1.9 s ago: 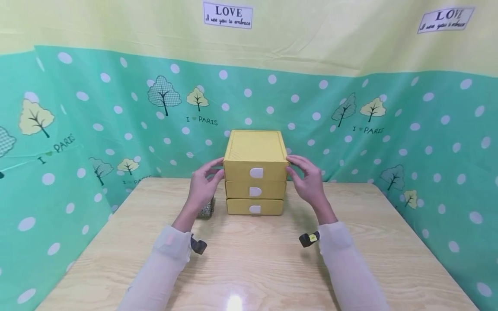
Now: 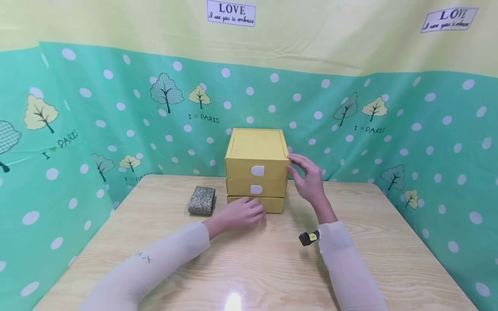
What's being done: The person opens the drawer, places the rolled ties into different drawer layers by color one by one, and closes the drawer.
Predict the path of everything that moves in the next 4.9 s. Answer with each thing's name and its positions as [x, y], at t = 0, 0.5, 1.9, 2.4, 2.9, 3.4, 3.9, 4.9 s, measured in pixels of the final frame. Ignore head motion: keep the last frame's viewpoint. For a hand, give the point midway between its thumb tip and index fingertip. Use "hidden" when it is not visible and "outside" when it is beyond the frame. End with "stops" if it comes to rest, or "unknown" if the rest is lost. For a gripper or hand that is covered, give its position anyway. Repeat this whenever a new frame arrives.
yellow drawer with white tab: [261, 205] [264, 205] [264, 206] [262, 207] [259, 209] [257, 211] [257, 212] [257, 217]
left hand: [257, 215] [257, 212] [256, 214] [256, 216] [256, 220] [257, 223] [258, 227] [259, 236]

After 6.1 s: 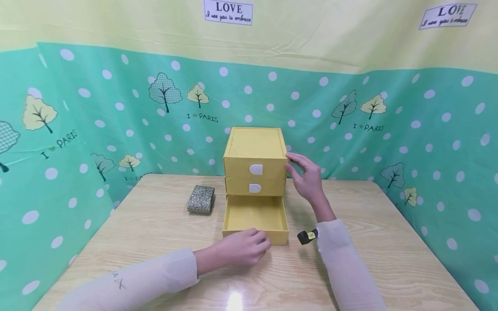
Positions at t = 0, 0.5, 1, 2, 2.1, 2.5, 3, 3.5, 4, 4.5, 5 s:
dark patterned rolled tie: [201, 200] [201, 200] [201, 200] [201, 200] [201, 200] [201, 200] [201, 200] [207, 198] [209, 197] [210, 196] [211, 192]
left hand: [260, 247] [260, 251] [260, 254] [258, 255] [254, 248] [222, 214] [204, 203] [201, 203] [201, 201] [204, 198] [203, 195]

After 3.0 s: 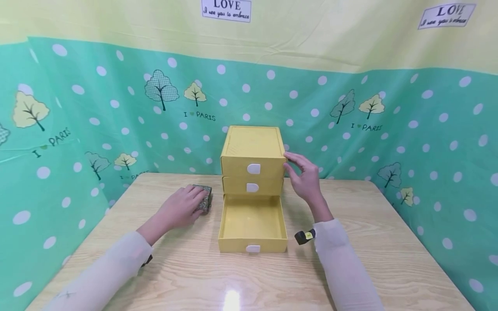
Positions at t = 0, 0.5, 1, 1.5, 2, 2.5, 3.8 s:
dark patterned rolled tie: [203, 198] [204, 198] [206, 197] [207, 196] [208, 192] [208, 188] [238, 200]
left hand: [201, 203] [198, 203] [198, 201] [201, 198] [200, 195] [199, 194] [230, 207]

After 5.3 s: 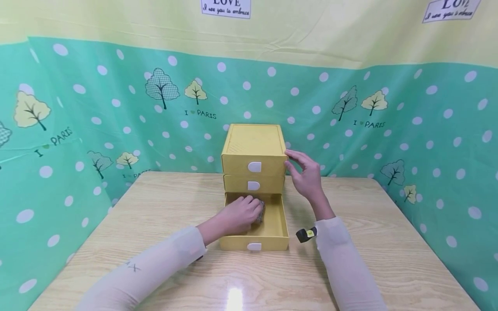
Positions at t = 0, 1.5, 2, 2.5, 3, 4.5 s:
left hand: [253, 213] [253, 228] [258, 248] [259, 260] [253, 258] [253, 245]

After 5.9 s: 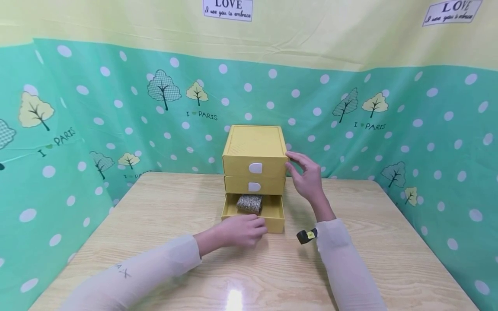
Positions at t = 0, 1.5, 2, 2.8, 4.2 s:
yellow drawer with white tab: [256, 217] [260, 210] [263, 208] [264, 205] [264, 202]
left hand: [252, 233] [253, 222] [252, 217] [250, 214] [251, 210]

